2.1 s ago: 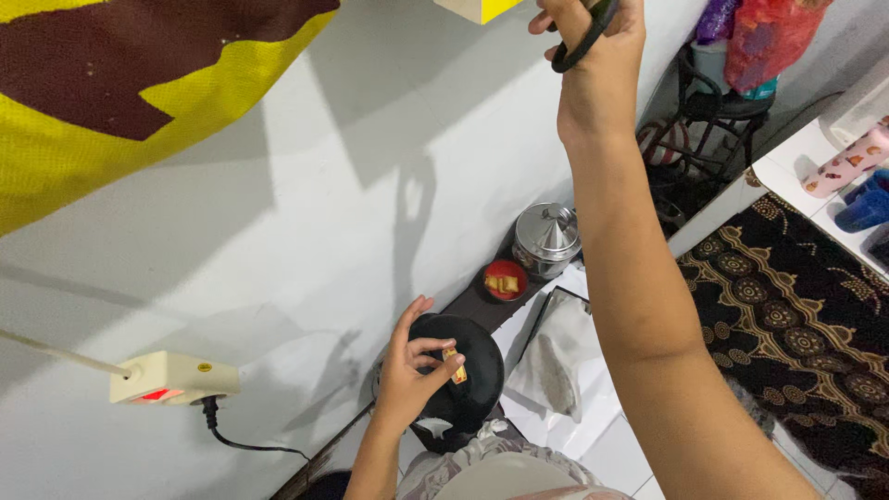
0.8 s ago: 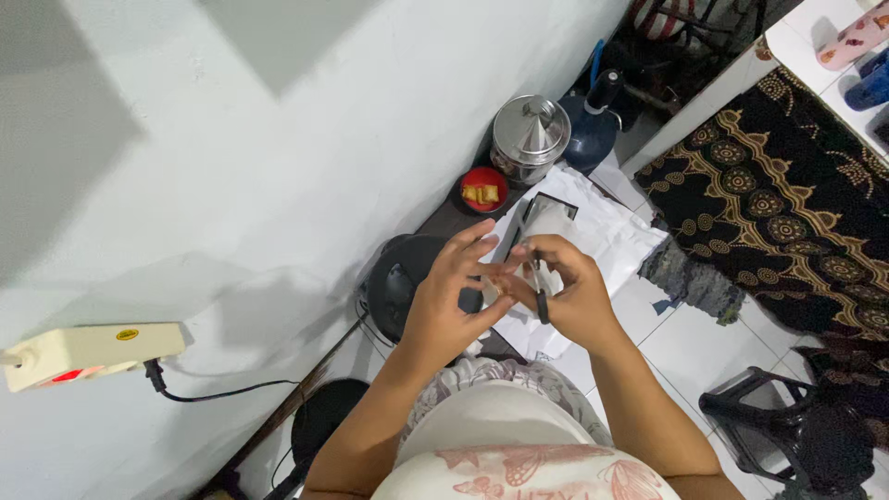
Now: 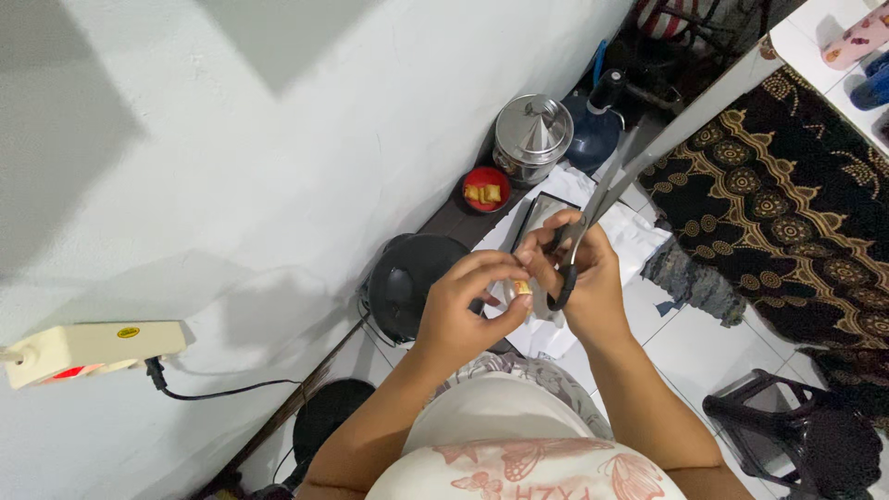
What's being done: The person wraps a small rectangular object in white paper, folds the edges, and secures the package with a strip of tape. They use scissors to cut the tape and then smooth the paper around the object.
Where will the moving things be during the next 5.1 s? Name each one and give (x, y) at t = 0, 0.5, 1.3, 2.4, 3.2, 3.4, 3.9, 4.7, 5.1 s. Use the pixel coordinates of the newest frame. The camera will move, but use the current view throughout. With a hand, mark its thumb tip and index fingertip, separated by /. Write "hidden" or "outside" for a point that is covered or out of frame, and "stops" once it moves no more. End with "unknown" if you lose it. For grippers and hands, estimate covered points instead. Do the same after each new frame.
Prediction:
black-handled scissors: (585, 226) (623, 281) (617, 306) (601, 214) (601, 201) (708, 83) outside outside (579, 192)
small yellow roll of clear tape: (521, 287) (503, 286) (515, 307) (522, 314) (494, 295) (475, 304) (464, 318) (479, 318) (496, 312)
left hand: (527, 300)/(524, 274) (510, 303)/(511, 266) (523, 328)/(529, 287) (536, 341)/(522, 233) (512, 312)/(515, 241) (493, 322)/(479, 243) (478, 335)/(457, 248) (494, 337)/(477, 247) (506, 333)/(468, 248)
right hand: (526, 254)/(545, 223) (616, 329)/(599, 257) (610, 347)/(589, 297) (544, 246)/(564, 211) (548, 240)/(563, 205) (615, 129)/(640, 75) outside outside (535, 227)/(539, 187)

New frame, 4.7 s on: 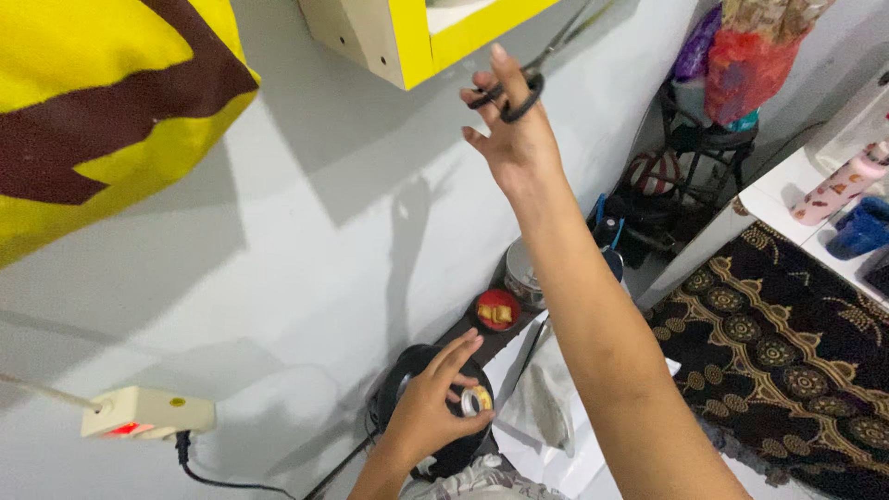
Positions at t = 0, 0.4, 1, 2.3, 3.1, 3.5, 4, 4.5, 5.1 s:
black-handled scissors: (535, 67) (564, 290) (586, 413) (601, 463) (651, 407) (671, 409) (724, 438) (738, 446) (727, 449)
small yellow roll of clear tape: (476, 401) (492, 396) (535, 437) (563, 472) (628, 423) (639, 437) (659, 456) (672, 463) (683, 462)
left hand: (490, 421)/(476, 335) (502, 418)/(467, 334) (539, 457)/(516, 398) (548, 465)/(545, 458) (646, 436)/(633, 393) (643, 435)/(625, 389) (660, 438)/(637, 386) (676, 447)/(667, 405) (690, 462)/(686, 414)
right hand: (501, 56)/(497, 66) (526, 319)/(531, 285) (544, 466)/(546, 407) (559, 491)/(576, 446) (630, 457)/(620, 397) (657, 456)/(641, 403) (709, 479)/(688, 421) (732, 492)/(709, 435) outside/(707, 446)

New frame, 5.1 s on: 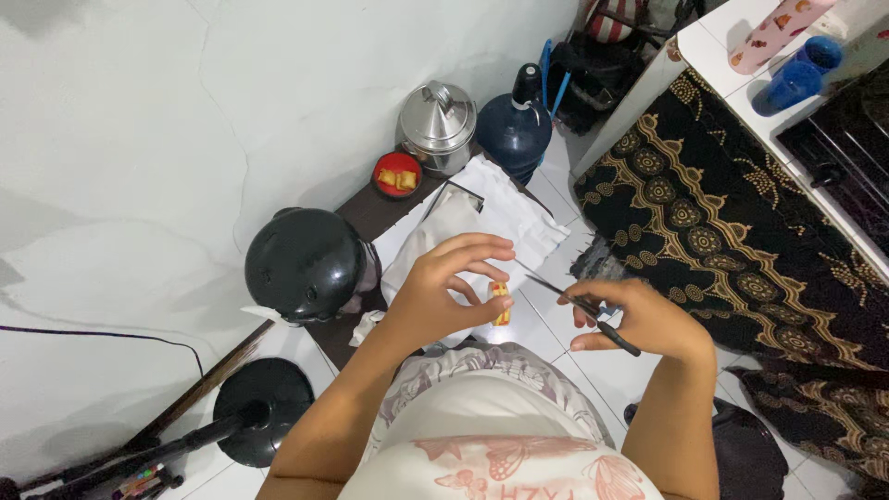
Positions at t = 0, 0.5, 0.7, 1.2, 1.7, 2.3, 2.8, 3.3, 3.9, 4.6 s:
black-handled scissors: (578, 304) (569, 266) (563, 265) (564, 262) (549, 295) (544, 269) (527, 265) (554, 281) (571, 300) (569, 302)
small yellow roll of clear tape: (500, 304) (514, 285) (508, 278) (509, 283) (496, 300) (502, 276) (492, 275) (478, 291) (473, 319) (473, 323)
left hand: (509, 304)/(512, 257) (520, 299)/(520, 252) (515, 294)/(509, 242) (500, 293)/(489, 226) (490, 276)/(500, 266) (489, 263)/(487, 253) (497, 277)/(487, 233) (489, 280)/(480, 236) (492, 314)/(498, 268) (491, 319)/(488, 272)
right hand: (575, 353)/(562, 302) (522, 320)/(526, 261) (512, 312)/(520, 261) (511, 312)/(523, 261) (504, 330)/(513, 280) (504, 302)/(516, 261) (493, 299)/(502, 263) (541, 325)/(541, 282) (573, 345)/(565, 303) (576, 345)/(569, 308)

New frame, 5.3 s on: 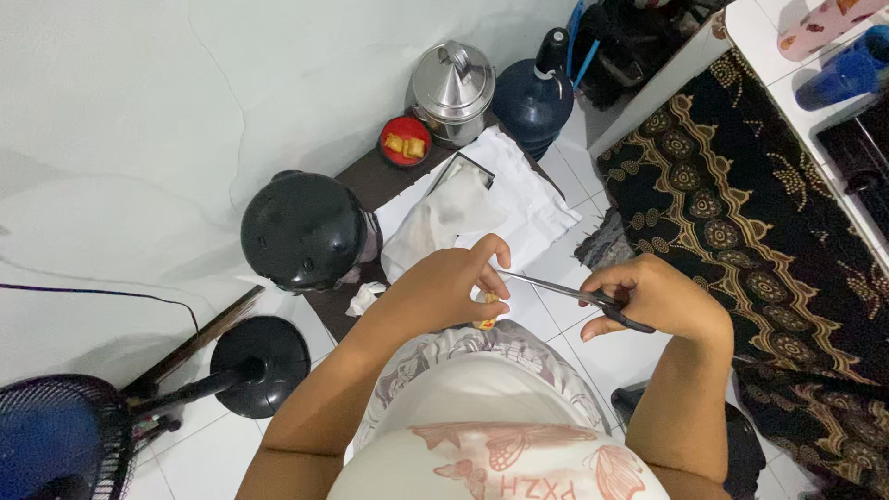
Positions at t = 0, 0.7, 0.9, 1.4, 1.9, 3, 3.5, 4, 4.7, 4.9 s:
black-handled scissors: (583, 296) (591, 295) (624, 268) (586, 228) (516, 219) hidden hidden outside (537, 206) (563, 198)
small yellow roll of clear tape: (485, 314) (479, 314) (481, 310) (494, 314) (450, 323) (320, 366) (306, 368) (348, 346) (443, 225) (474, 214)
left hand: (506, 311)/(498, 266) (501, 307)/(489, 252) (503, 304)/(492, 247) (510, 314)/(510, 239) (467, 326)/(461, 239) (326, 357)/(313, 259) (308, 357)/(292, 262) (353, 333)/(342, 237) (445, 207)/(435, 200) (473, 197)/(459, 201)
right hand: (586, 343)/(583, 299) (601, 340)/(596, 296) (597, 290)/(601, 261) (532, 252)/(552, 221) (476, 250)/(487, 223) unknown

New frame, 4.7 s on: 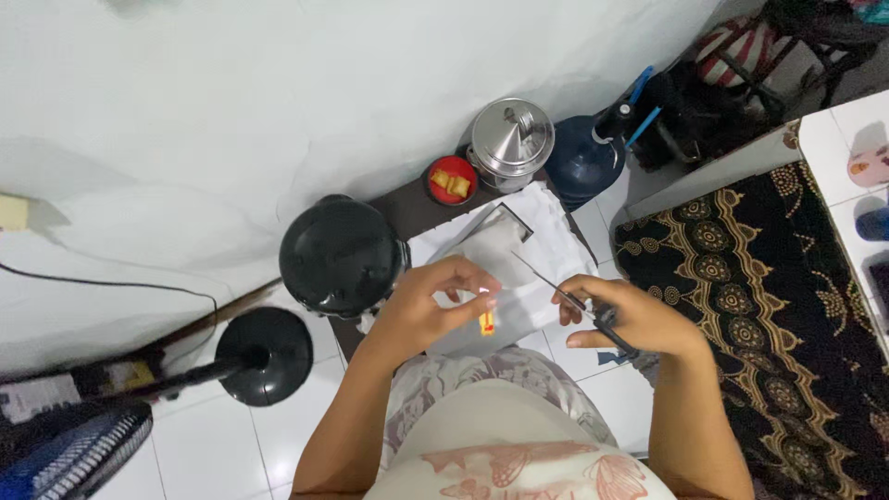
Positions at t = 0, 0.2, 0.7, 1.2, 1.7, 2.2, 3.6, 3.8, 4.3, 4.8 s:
black-handled scissors: (578, 306) (605, 306) (629, 312) (633, 311) (619, 308) (621, 306) (696, 326) (696, 325) (706, 324) (710, 316)
small yellow roll of clear tape: (486, 321) (519, 317) (571, 336) (577, 338) (560, 348) (553, 343) (628, 346) (626, 342) (624, 335) (630, 308)
left hand: (492, 304)/(482, 292) (521, 301)/(506, 300) (583, 326)/(587, 287) (596, 337)/(601, 299) (572, 334)/(569, 297) (565, 326)/(570, 301) (649, 332)/(649, 301) (643, 324)/(646, 293) (636, 326)/(650, 284) (643, 328)/(654, 269)
right hand: (570, 350)/(556, 306) (607, 355)/(589, 307) (644, 358)/(624, 318) (648, 350)/(625, 315) (637, 345)/(617, 312) (630, 341)/(622, 298) (715, 380)/(684, 329) (713, 378)/(691, 327) (724, 374)/(695, 322) (724, 370)/(700, 318)

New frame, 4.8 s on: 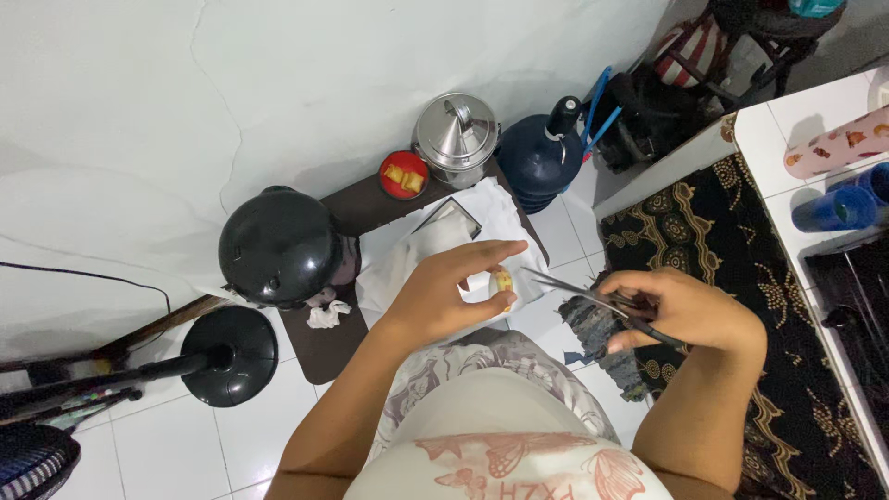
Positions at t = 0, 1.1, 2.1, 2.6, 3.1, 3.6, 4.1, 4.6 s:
black-handled scissors: (603, 300) (599, 294) (598, 291) (592, 294) (572, 298) (455, 252) (383, 292) (376, 313)
small yellow roll of clear tape: (501, 283) (504, 304) (498, 318) (496, 313) (452, 285) (350, 296) (280, 258) (277, 240)
left hand: (512, 303)/(525, 244) (509, 333)/(530, 247) (499, 346)/(530, 256) (502, 343)/(526, 251) (460, 312)/(446, 214) (364, 313)/(335, 248) (296, 259)/(259, 222) (303, 238)/(271, 202)
right hand: (610, 353)/(597, 302) (613, 344)/(592, 300) (608, 336)/(590, 301) (601, 340)/(589, 306) (577, 342)/(560, 300) (462, 288)/(457, 248) (389, 327)/(379, 288) (374, 351)/(378, 313)

